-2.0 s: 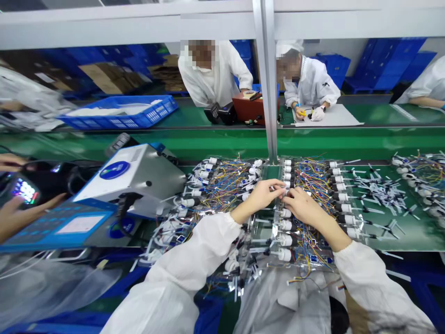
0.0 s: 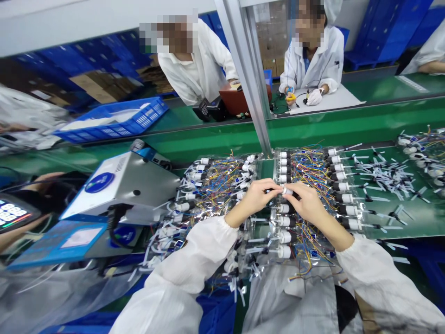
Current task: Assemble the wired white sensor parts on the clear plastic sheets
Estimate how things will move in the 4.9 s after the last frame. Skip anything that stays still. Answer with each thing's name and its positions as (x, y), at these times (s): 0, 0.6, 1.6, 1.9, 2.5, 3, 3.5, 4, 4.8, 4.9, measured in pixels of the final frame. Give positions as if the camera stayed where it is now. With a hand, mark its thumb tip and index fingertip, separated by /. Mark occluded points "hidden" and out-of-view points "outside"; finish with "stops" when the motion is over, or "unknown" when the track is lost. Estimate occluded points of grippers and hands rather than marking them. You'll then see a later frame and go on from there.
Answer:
white cylindrical wired part: (284, 192) (284, 192) (284, 192) (284, 192) (284, 192) (284, 192) (284, 181) (286, 178) (286, 182) (286, 182)
white tubing with black connector: (274, 189) (274, 192) (269, 194) (268, 194) (265, 196) (263, 197) (263, 197) (263, 197) hidden hidden
white tubing with black connector: hidden hidden hidden (403, 208) (347, 201) (283, 175) (275, 176) (273, 177) stops
left hand: (282, 191)/(284, 191) (281, 192)/(283, 192) (279, 197)/(281, 195) (282, 192)/(281, 189) (295, 193)/(296, 165) (280, 175)/(279, 174) (284, 178)/(281, 176) (282, 178)/(282, 178) (282, 182)/(283, 183) (283, 182)/(284, 183)
right hand: (284, 195)/(281, 187) (286, 196)/(283, 188) (323, 190)/(321, 179) (401, 203)/(408, 210) (357, 204)/(359, 196) (290, 181)/(286, 175) (286, 189)/(280, 186) (289, 184)/(284, 175) stops

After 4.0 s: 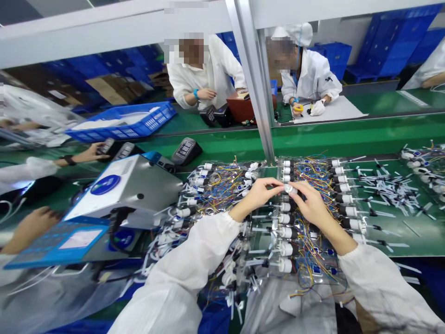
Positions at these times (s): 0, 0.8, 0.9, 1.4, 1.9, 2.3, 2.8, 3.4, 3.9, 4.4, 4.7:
white tubing with black connector: hidden hidden hidden hidden hidden hidden hidden hidden hidden (385, 204) (418, 190)
right hand: (292, 194)/(287, 185) (291, 196)/(286, 188) (290, 196)/(286, 189) (289, 198)/(284, 191) (290, 197)/(286, 189) (290, 198)/(285, 191) (291, 197)/(286, 189) (288, 198)/(283, 192) (419, 193)/(415, 195) (390, 205)/(390, 205) (419, 193)/(418, 194)

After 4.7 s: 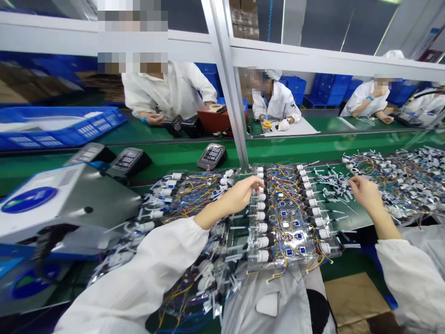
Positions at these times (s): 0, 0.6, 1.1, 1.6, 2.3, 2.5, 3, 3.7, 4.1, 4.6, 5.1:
white cylindrical wired part: (261, 189) (260, 187) (259, 185) (262, 178) (263, 180) (263, 180) (262, 180) (262, 180) (262, 181) stops
white tubing with black connector: (349, 180) (277, 195) (252, 173) (252, 178) (251, 179) stops
left hand: (254, 187)/(264, 187) (275, 202)/(283, 195) (259, 172)/(258, 174) (259, 177)/(258, 179) (258, 178)/(258, 177) (258, 178)/(258, 179) (259, 179)/(259, 180) (260, 178)/(259, 183) (260, 178)/(259, 183) (260, 180)/(261, 181) (259, 182)/(259, 181)
right hand: (350, 182)/(350, 182) (271, 180)/(274, 186) (261, 189)/(256, 189) (264, 180)/(262, 176) (262, 182)/(260, 177) (261, 182)/(260, 177) stops

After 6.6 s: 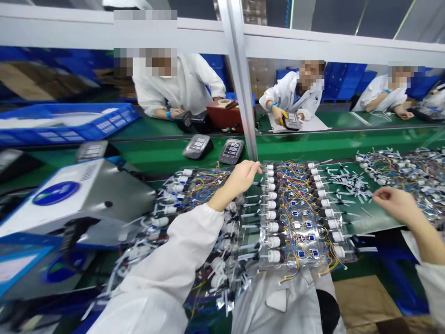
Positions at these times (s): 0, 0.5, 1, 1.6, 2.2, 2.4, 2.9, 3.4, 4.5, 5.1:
white cylindrical wired part: (270, 180) (270, 180) (270, 176) (274, 171) (274, 172) (274, 173) (274, 175) (273, 175) (272, 177) (271, 184)
white tubing with black connector: (369, 196) (284, 159) (264, 171) (261, 170) (260, 172) (260, 172) (260, 173) (260, 172) (258, 175) (258, 176)
left hand: (262, 166)/(265, 173) (282, 153)/(290, 154) (267, 161)/(268, 160) (270, 170)/(270, 169) (270, 171)/(270, 171) (270, 171)/(270, 172) (271, 173)/(271, 175) (270, 173)/(270, 170) (270, 176)/(268, 174) (266, 177)/(268, 175)
right hand: (367, 193)/(374, 198) (279, 164)/(283, 168) (272, 179)/(267, 180) (273, 173)/(273, 167) (272, 173)/(270, 168) (273, 174)/(270, 169) (272, 176)/(269, 171) (272, 177)/(269, 171) (271, 178)/(268, 173) (341, 158)/(339, 161)

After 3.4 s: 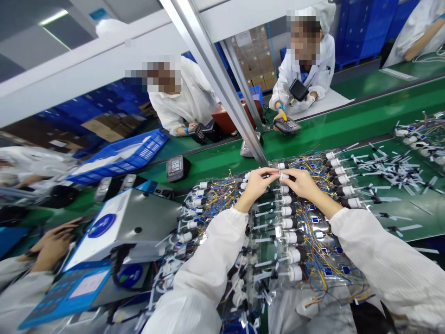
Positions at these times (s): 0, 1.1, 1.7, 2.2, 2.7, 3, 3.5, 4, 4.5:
white cylindrical wired part: (279, 180) (279, 180) (279, 180) (279, 180) (279, 180) (279, 180) (279, 180) (281, 170) (280, 165)
white tubing with black connector: (270, 174) (268, 177) (270, 177) (270, 181) (270, 185) stops
white tubing with black connector: hidden hidden hidden (390, 198) (394, 146) (286, 164) (273, 165) (268, 168) (268, 166)
left hand: (279, 176)/(278, 171) (280, 178)/(278, 176) (277, 179)/(279, 176) (276, 180)/(281, 178) (279, 179)/(280, 176) (273, 170)/(275, 153) (275, 164)/(274, 166) stops
right hand: (281, 180)/(277, 173) (281, 181)/(276, 175) (370, 142)/(367, 147) (387, 200)/(395, 203) (404, 164)/(409, 164) (297, 168)/(303, 169) (276, 163)/(278, 165) (283, 172)/(278, 171) (278, 169)/(277, 163)

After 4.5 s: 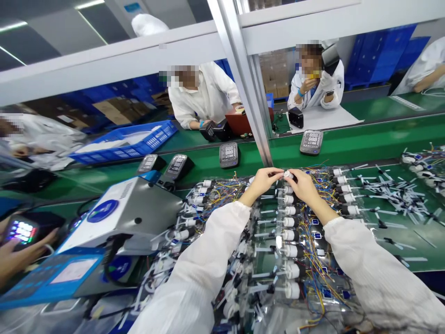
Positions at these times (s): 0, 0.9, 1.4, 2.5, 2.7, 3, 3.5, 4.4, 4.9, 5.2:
white cylindrical wired part: (288, 174) (287, 176) (287, 177) (287, 177) (287, 178) (287, 179) (288, 186) stops
white tubing with black connector: hidden hidden hidden hidden hidden hidden hidden outside (301, 174) (289, 167)
left hand: (283, 175)/(284, 173) (284, 176)/(284, 177) (284, 176)/(285, 174) (284, 176)/(282, 173) (283, 177)/(282, 175) (284, 178)/(284, 177) (284, 182)/(285, 180) (275, 171)/(279, 173) (300, 178)/(302, 161) (293, 171)/(294, 168)
right hand: (286, 178)/(285, 172) (285, 180)/(282, 176) (285, 180)/(282, 177) (285, 181)/(282, 175) (284, 182)/(281, 176) (284, 183)/(281, 177) (319, 163)/(318, 159) outside (311, 174)/(312, 176) (290, 168)/(293, 169)

